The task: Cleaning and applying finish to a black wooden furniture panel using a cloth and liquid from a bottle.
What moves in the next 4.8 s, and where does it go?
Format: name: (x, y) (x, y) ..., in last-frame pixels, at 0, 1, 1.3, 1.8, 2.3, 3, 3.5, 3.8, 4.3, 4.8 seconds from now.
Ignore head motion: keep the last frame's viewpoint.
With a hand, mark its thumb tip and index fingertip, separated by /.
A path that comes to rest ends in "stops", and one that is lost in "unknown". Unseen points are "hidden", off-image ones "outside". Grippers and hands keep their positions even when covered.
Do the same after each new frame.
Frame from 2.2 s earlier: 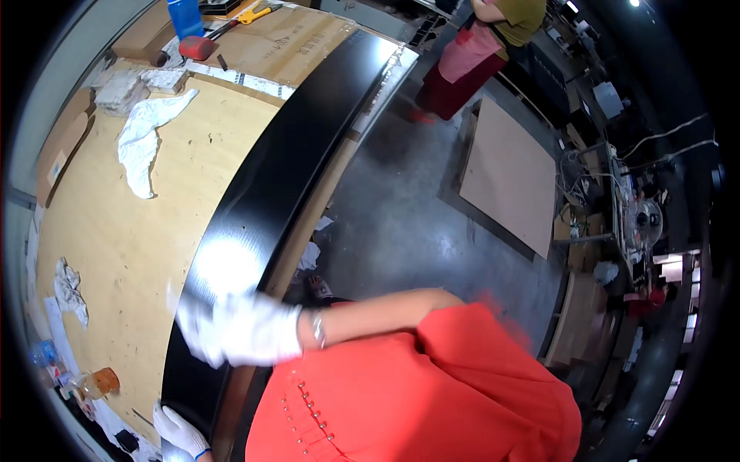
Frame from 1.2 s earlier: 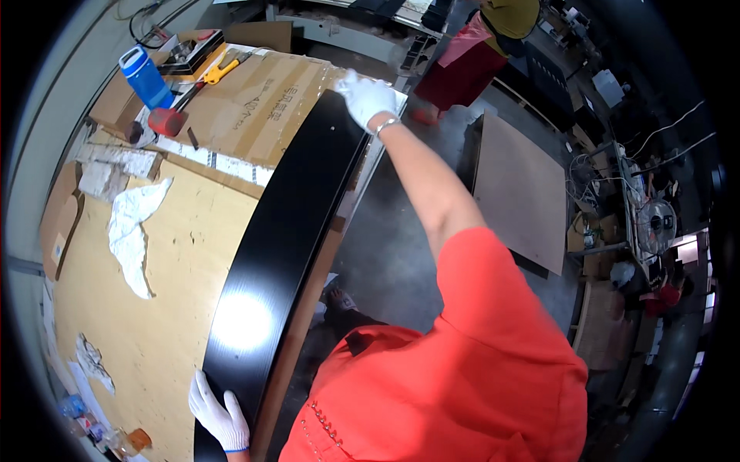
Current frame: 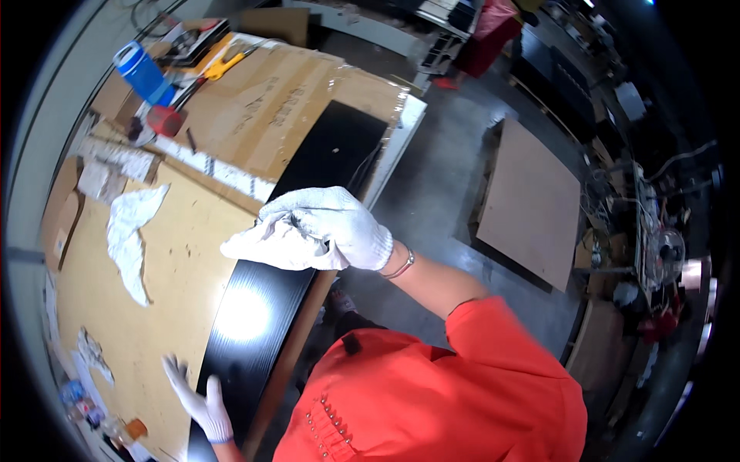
crumpled white wiping cloth: (275, 245) (232, 257) (205, 358) (201, 370) (192, 432) outside outside outside outside outside
left hand: (210, 381)/(167, 358) outside (257, 433)/(224, 437) outside outside outside outside outside outside outside
right hand: (294, 216)/(266, 216) (191, 270)/(185, 281) (209, 390)/(200, 388) (213, 419)/(202, 420) outside outside outside outside outside outside

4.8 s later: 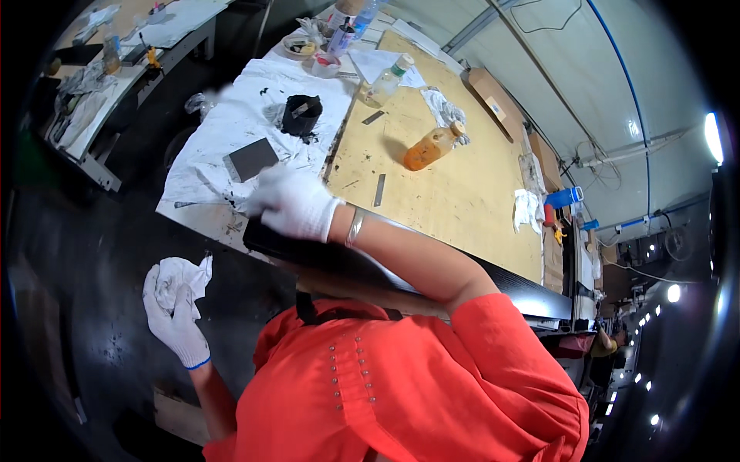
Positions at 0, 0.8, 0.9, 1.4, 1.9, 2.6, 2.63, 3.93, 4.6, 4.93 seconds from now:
crumpled white wiping cloth: (183, 281) (350, 191) (412, 159) stops
small black-stained sponge applicator: (317, 201) (391, 167) (406, 169) (350, 142) (316, 135) (307, 120) (304, 120) (338, 121) (339, 118) (335, 125)
thin stained metal strip: (299, 110) (299, 110) (296, 110) (283, 113) hidden hidden hidden (295, 114) (300, 110) (300, 110)
left hand: (179, 288)/(156, 268) (334, 189)/(331, 151) (321, 147)/(317, 123) (277, 124)/(268, 119) (283, 114)/(277, 111) (256, 115)/(255, 117) (253, 115)/(253, 116) (282, 113)/(277, 101) (190, 141)/(177, 119) (264, 123)/(263, 108)
right hand: (269, 206)/(262, 205) (397, 165)/(398, 176) (411, 169)/(413, 180) (356, 141)/(356, 148) (325, 130)/(320, 135) (312, 112)/(306, 117) (310, 112)/(305, 117) (347, 120)/(341, 118) (347, 115)/(338, 113) (346, 122)/(336, 120)

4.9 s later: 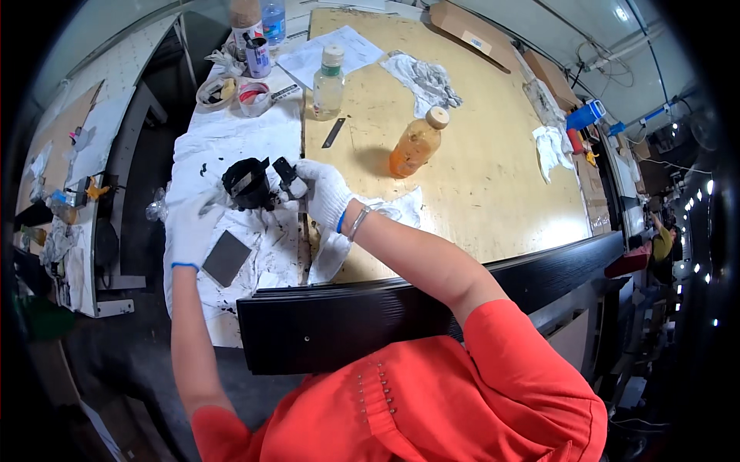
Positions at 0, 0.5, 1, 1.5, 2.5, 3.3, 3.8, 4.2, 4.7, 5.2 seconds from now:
crumpled white wiping cloth: (384, 213) (384, 213) (384, 213) (384, 213) (384, 213) (384, 213) (396, 232) (162, 392) (248, 430) (231, 403)
small black-stained sponge applicator: (288, 176) (286, 177) (262, 188) (253, 188) (249, 183) (448, 162) (499, 226) (383, 263) (254, 364) (260, 323)
left hand: (217, 210)/(210, 190) (219, 188)/(212, 187) (200, 192)/(201, 191) (214, 202)/(213, 205) (215, 205)/(218, 205) (278, 200)/(258, 184) (320, 214)/(322, 199) (131, 420)/(112, 380) (226, 434)/(212, 421) (211, 409)/(208, 395)
right hand: (299, 165)/(286, 169) (294, 166)/(286, 168) (265, 169)/(265, 178) (258, 171)/(256, 180) (255, 166)/(252, 173) (464, 158)/(449, 158) (512, 224)/(499, 217) (403, 252)/(380, 250) (260, 358)/(249, 359) (249, 350)/(248, 348)

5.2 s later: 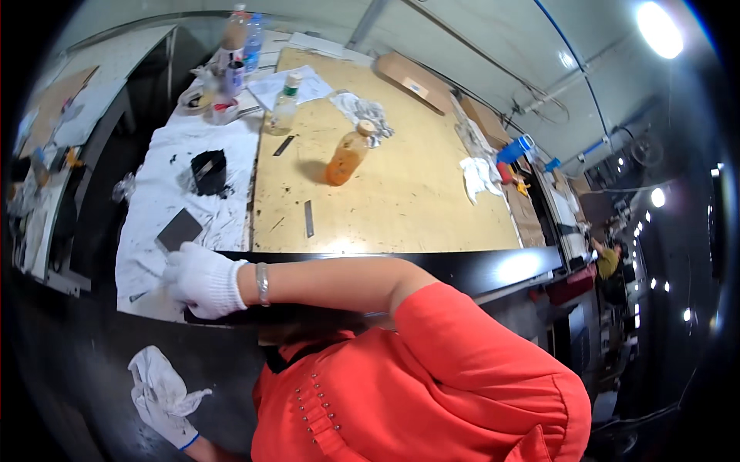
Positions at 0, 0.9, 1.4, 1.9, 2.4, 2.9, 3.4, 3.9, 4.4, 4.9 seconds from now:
crumpled white wiping cloth: (163, 381) (201, 257) (183, 263) (187, 269) (184, 328) (171, 372) (161, 305) (206, 292) (210, 292) (146, 239)
small black-stained sponge applicator: (207, 273) (236, 206) (230, 205) (225, 214) (239, 201) (202, 227) (250, 211) (268, 215) (261, 214) (252, 217)
left hand: (142, 393)/(141, 379) (194, 279)/(185, 248) (188, 261)/(184, 252) (185, 251)/(172, 254) (191, 324)/(183, 325) (144, 350)/(146, 353) (175, 314)/(165, 304) (213, 290)/(210, 278) (199, 286)/(192, 261) (159, 238)/(151, 227)
right hand: (191, 305)/(190, 302) (226, 208)/(227, 209) (224, 208)/(226, 208) (220, 218)/(221, 216) (232, 203)/(233, 201) (209, 228)/(209, 230) (242, 218)/(250, 217) (256, 211)/(265, 216) (251, 215)/(258, 217) (247, 217)/(255, 218)

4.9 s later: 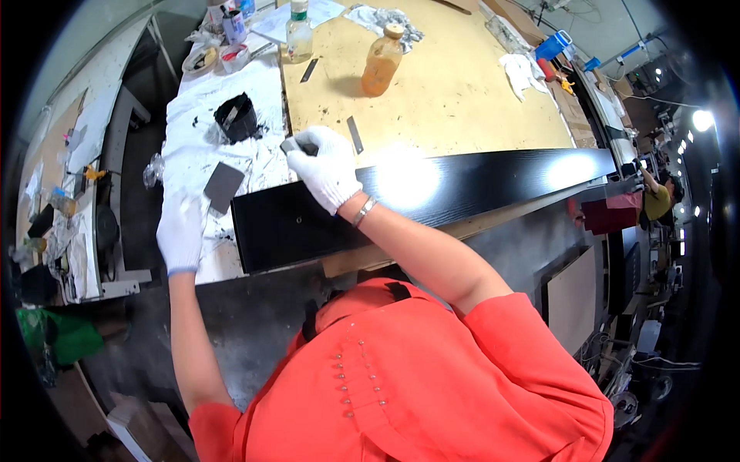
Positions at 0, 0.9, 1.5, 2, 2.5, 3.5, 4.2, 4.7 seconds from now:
crumpled white wiping cloth: (188, 206) (192, 274) (221, 218) (419, 147) (490, 145) (560, 147) stops
small black-stained sponge applicator: (296, 146) (325, 166) (461, 149) (514, 151) (538, 149) (600, 151) (605, 154) (614, 183)
left hand: (202, 199)/(191, 192) (178, 265)/(177, 261) (202, 209)/(197, 198) (414, 151)/(408, 132) (487, 150)/(494, 140) (558, 150)/(562, 143) (562, 151)/(565, 144) (559, 147)/(557, 139)
right hand: (290, 147)/(299, 146) (326, 172)/(335, 172) (456, 150)/(458, 156) (524, 150)/(524, 153) (544, 152)/(542, 152) (600, 153)/(600, 153) (605, 155)/(604, 153) (612, 185)/(612, 181)

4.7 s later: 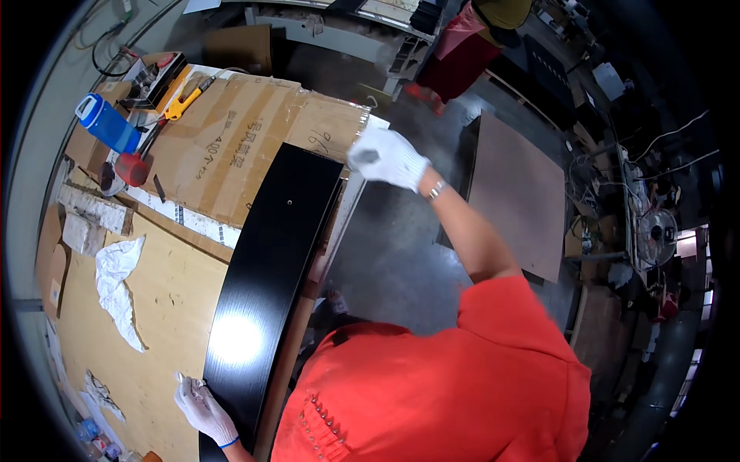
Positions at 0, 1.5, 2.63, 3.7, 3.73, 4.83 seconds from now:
crumpled white wiping cloth: (191, 385) (179, 186) (184, 333) outside outside outside
small black-stained sponge applicator: (362, 158) (299, 276) (321, 228) (270, 388) (272, 381) outside
left hand: (196, 386)/(185, 377) (192, 195)/(192, 191) (188, 333)/(185, 325) outside outside outside/(165, 459)
right hand: (360, 169)/(352, 163) (305, 276)/(299, 276) (324, 226)/(319, 227) (267, 394)/(263, 396) (272, 382)/(270, 384) outside

